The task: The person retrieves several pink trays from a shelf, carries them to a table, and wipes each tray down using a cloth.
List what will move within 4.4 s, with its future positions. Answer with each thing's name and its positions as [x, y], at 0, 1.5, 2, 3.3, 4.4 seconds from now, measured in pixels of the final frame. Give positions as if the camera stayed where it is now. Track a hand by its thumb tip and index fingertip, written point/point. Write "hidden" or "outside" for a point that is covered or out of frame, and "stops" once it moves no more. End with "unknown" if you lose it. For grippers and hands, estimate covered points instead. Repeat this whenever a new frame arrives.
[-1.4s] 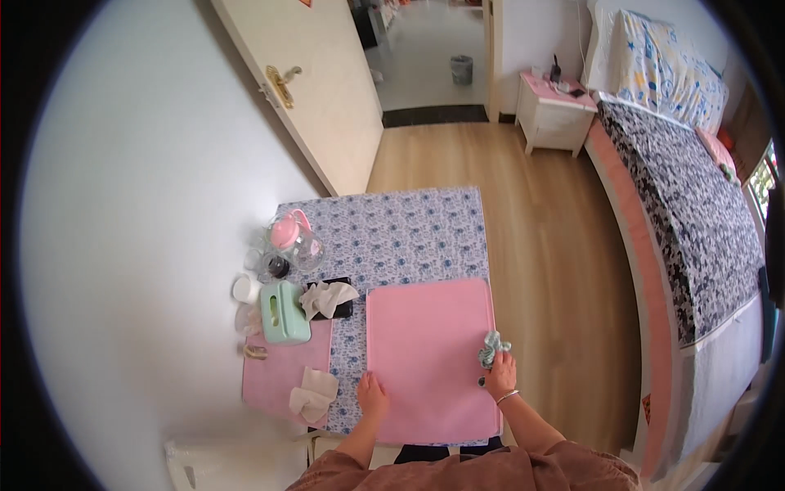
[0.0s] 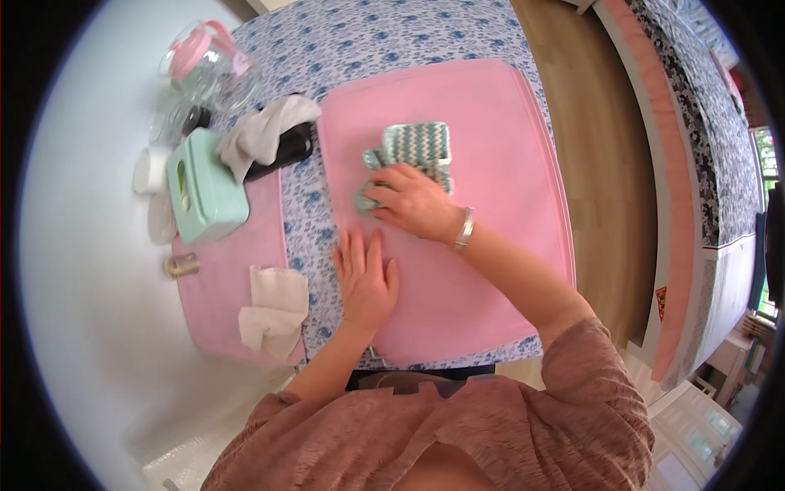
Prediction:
green and white striped cloth: [412, 153] [565, 264] [549, 320] [366, 228] [553, 291]
left hand: [392, 263]/[375, 234] [436, 318]/[434, 278] [413, 334]/[411, 305] [395, 322]/[394, 305] [400, 316]/[394, 291]
right hand: [384, 210]/[374, 192] [558, 273]/[580, 262] [537, 330]/[560, 322] [372, 270]/[360, 245] [533, 299]/[554, 286]

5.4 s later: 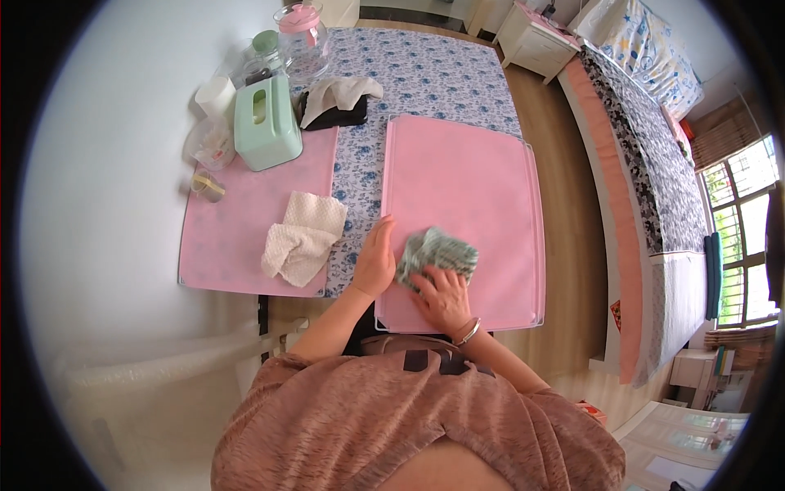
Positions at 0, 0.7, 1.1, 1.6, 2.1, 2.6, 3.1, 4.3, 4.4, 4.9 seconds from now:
green and white striped cloth: [437, 255] [510, 161] [395, 149] [505, 276] [536, 294] [536, 295] [581, 296] [564, 259] [584, 258] [445, 271]
pink tray: [462, 221] [457, 225] [457, 225] [457, 225] [457, 226] [455, 227] [502, 178] hidden hidden hidden
pink tray: hidden hidden hidden hidden hidden hidden [468, 324] [472, 236] [467, 237] [463, 228]
left hand: [386, 244]/[391, 222] [391, 248]/[396, 230] [391, 252]/[399, 233] [387, 244]/[395, 232] [383, 239]/[373, 225] [395, 224]/[395, 217] [433, 169]/[433, 148] [400, 215]/[408, 204] [401, 224]/[408, 207] [419, 245]/[424, 228]
right hand: [421, 294]/[421, 274] [485, 171]/[494, 158] [381, 178]/[380, 162] [488, 296]/[493, 282] [534, 288]/[544, 286] [536, 288]/[544, 285] [583, 264]/[578, 257] [565, 255]/[573, 248] [585, 251]/[597, 244] [435, 302]/[426, 292]

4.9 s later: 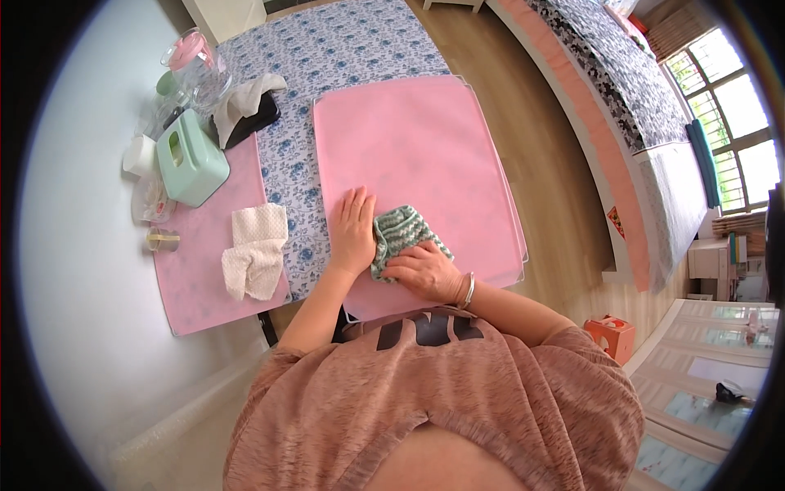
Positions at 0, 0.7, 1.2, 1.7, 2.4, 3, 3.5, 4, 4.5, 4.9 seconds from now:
green and white striped cloth: [405, 234] [416, 219] [402, 227] [378, 89] [440, 96] [484, 179] [402, 241] [496, 213] [504, 242] [502, 254]
pink tray: [415, 187] [415, 187] [415, 187] [415, 187] [415, 187] [415, 187] [415, 187] [415, 187] [406, 197] [404, 205]
left hand: [370, 217]/[369, 197] [362, 219]/[366, 224] [385, 255]/[386, 233] [382, 255]/[386, 227] [380, 241]/[379, 218] [375, 236]/[377, 220] [386, 273]/[388, 253] [406, 283]/[418, 261] [331, 261]/[315, 240] [316, 243]/[317, 252]
right hand: [406, 268]/[392, 261] [434, 195]/[425, 187] [401, 258]/[398, 237] [370, 110]/[375, 100] [435, 110]/[441, 102] [467, 205]/[475, 188] [407, 268]/[403, 255] [482, 238]/[487, 224] [498, 259]/[514, 246] [503, 255]/[515, 253]

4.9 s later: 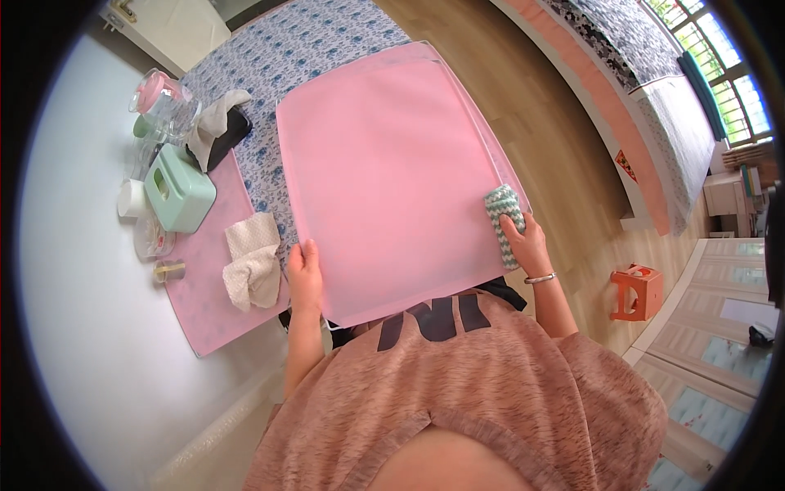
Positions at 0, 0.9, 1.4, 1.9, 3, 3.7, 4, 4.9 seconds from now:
green and white striped cloth: [504, 218] [719, 120] [731, 186] [628, 218] [499, 258] [539, 173] [540, 196] [571, 197]
pink tray: hidden [306, 159] [306, 159] [368, 171] [364, 268] [355, 285] [323, 179] [207, 186]
pink tray: [390, 187] [545, 145] [569, 152] [526, 106] [395, 155] [402, 166] [423, 140] [448, 149]
left hand: [309, 242]/[313, 250] [382, 225]/[364, 223] [375, 170]/[368, 171] [323, 199]/[318, 197] [340, 208]/[325, 197] [317, 199]/[320, 197] [325, 201]/[325, 195] [154, 285]/[161, 268]
right hand: [504, 219]/[519, 215] [725, 126]/[717, 114] [730, 187]/[726, 176] [634, 208]/[626, 203] [494, 254]/[495, 244] [525, 174]/[526, 173] [530, 193]/[531, 188] [559, 198]/[559, 190]

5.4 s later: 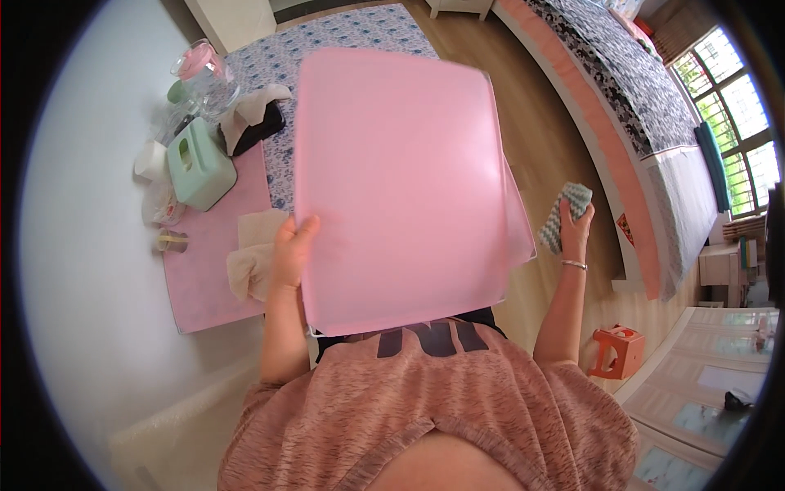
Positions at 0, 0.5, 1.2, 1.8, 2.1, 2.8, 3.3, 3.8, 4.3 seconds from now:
green and white striped cloth: [564, 215] [359, 242] [327, 131] [493, 157] [413, 278] [530, 235] [525, 235] [526, 236] [454, 223]
pink tray: [402, 190] [431, 207] [427, 193] [405, 188] [410, 190] [429, 191] [437, 183] [439, 184] [398, 182]
mint green tissue box: [200, 163] [200, 163] [200, 163] [200, 163] [200, 163] [200, 163] [200, 163] [199, 163] [209, 189]
cream textured cloth: [254, 254] [254, 254] [254, 254] [254, 254] [254, 254] [254, 254] [259, 244] [268, 246] [268, 246]
left hand: [314, 217]/[322, 211] [342, 217]/[351, 227] [366, 229]/[363, 233] [352, 232]/[361, 236] [352, 209]/[353, 227] [360, 216]/[364, 231] [280, 254]/[269, 241] [218, 170]/[199, 164] [230, 198]/[206, 188]
right hand: [560, 201]/[574, 196] [383, 248]/[375, 223] [340, 134]/[343, 124] [492, 148]/[503, 145] [424, 287]/[426, 266] [526, 224]/[544, 221] [522, 223]/[540, 218] [524, 224]/[543, 218] [374, 209]/[373, 180]

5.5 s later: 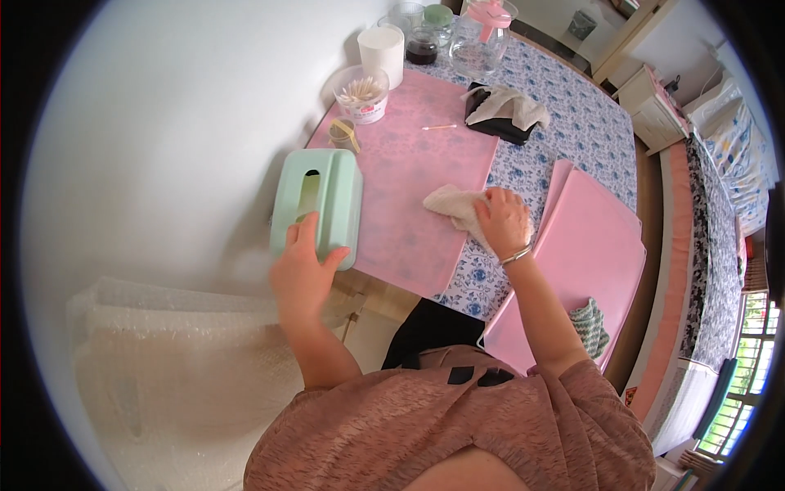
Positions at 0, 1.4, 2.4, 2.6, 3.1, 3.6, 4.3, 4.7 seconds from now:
green and white striped cloth: [587, 329] [587, 329] [603, 353] [600, 361] [597, 382] [614, 397] [589, 383] [588, 383]
pink tray: [577, 264] [577, 264] [575, 284] [572, 287] [575, 299] [620, 292] [577, 293] [575, 291]
pink tray: [559, 179] [559, 179] [551, 180] [555, 183] [565, 185] [687, 181] [630, 214] [631, 213]
mint green tissue box: [316, 206] [317, 174] [317, 174] [317, 174] [317, 174] [320, 174] [314, 174] [323, 177]
cream textured cloth: [466, 211] [457, 234] [480, 206] [480, 206] [480, 206] [480, 206] [405, 110] [351, 87]
left hand: [341, 249]/[314, 217] [438, 206]/[438, 195] [516, 293]/[517, 270] [522, 303]/[523, 276] [513, 291]/[513, 274] [330, 175]/[317, 157] [396, 113]/[390, 108] [340, 128]/[315, 117]
right hand: [477, 207]/[485, 200] [482, 222]/[486, 208] [616, 334]/[615, 339] [608, 341]/[605, 343] [599, 368]/[600, 367] [622, 382]/[621, 380] [595, 369]/[593, 370] [594, 369]/[591, 367]

